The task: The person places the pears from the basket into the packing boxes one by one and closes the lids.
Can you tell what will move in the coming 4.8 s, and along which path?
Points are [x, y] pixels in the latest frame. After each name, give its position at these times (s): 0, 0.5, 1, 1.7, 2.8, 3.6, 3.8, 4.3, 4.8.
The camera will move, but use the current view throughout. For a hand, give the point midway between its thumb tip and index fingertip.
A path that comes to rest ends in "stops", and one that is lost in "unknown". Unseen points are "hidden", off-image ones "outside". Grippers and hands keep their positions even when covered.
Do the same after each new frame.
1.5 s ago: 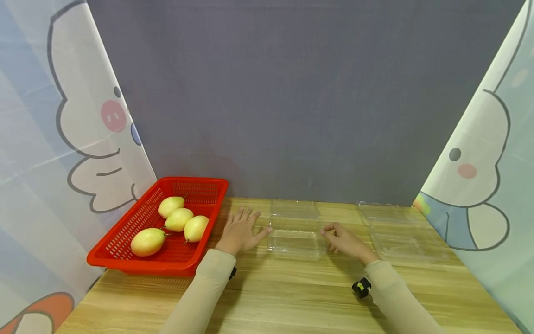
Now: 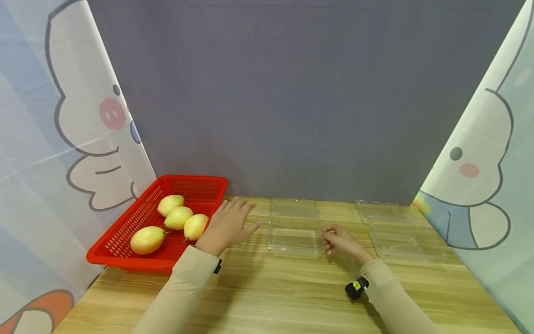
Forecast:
left hand: [256, 217] [235, 214] [208, 209] [193, 223] [195, 228] [197, 230] stops

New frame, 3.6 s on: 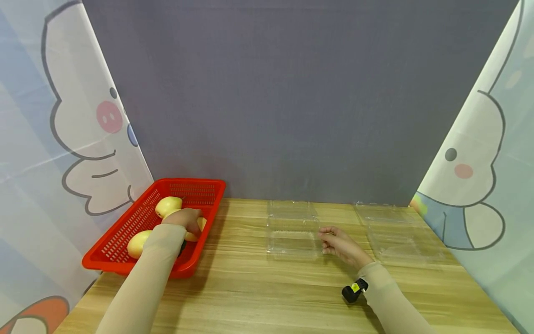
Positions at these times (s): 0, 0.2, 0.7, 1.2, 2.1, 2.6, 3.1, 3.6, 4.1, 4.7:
yellow pear: [195, 229] [195, 231] [195, 232] [194, 234] [194, 227] [196, 218] [203, 211] [214, 211] [233, 212] [256, 216]
left hand: [195, 233] [193, 235] [194, 238] [194, 236] [194, 232] [194, 222] [203, 214] [214, 213] [235, 216] [260, 218]

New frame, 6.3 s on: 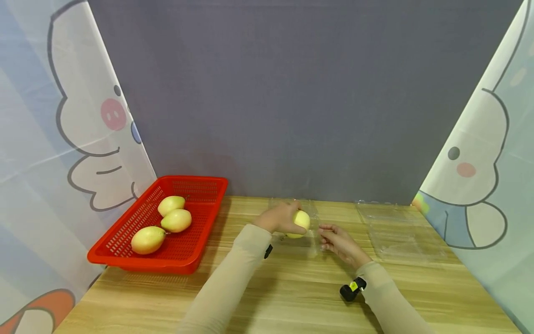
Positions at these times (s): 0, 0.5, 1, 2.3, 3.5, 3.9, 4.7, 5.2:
yellow pear: [299, 224] [303, 224] [305, 228] stops
left hand: [305, 225] [309, 222] [311, 225] [313, 230] [306, 227] [301, 223] [286, 214] [270, 208]

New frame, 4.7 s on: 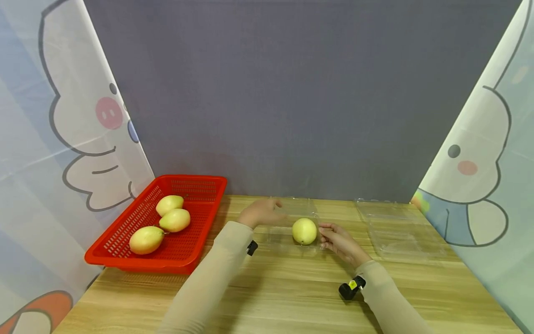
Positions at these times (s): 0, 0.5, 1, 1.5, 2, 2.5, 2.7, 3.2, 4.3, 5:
left hand: [286, 213] [270, 207] [255, 202] [232, 194] [211, 190] [192, 197] [187, 200] [178, 208] [174, 218] [180, 223]

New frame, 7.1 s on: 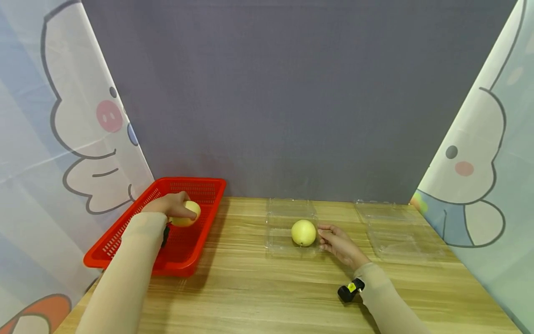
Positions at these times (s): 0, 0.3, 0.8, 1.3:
yellow pear: [186, 213] [189, 209] [193, 205] [201, 202]
left hand: [186, 216] [188, 211] [191, 206] [199, 202]

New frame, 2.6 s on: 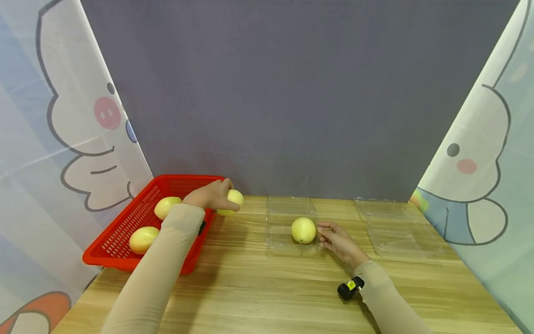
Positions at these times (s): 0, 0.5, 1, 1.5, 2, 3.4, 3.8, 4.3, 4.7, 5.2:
yellow pear: [229, 202] [241, 205] [257, 210] [270, 212] [280, 215] [282, 224] [281, 228] stops
left hand: [229, 202] [243, 205] [259, 210] [274, 213] [284, 217] [284, 221] [284, 227] [285, 229] [284, 219] [275, 209]

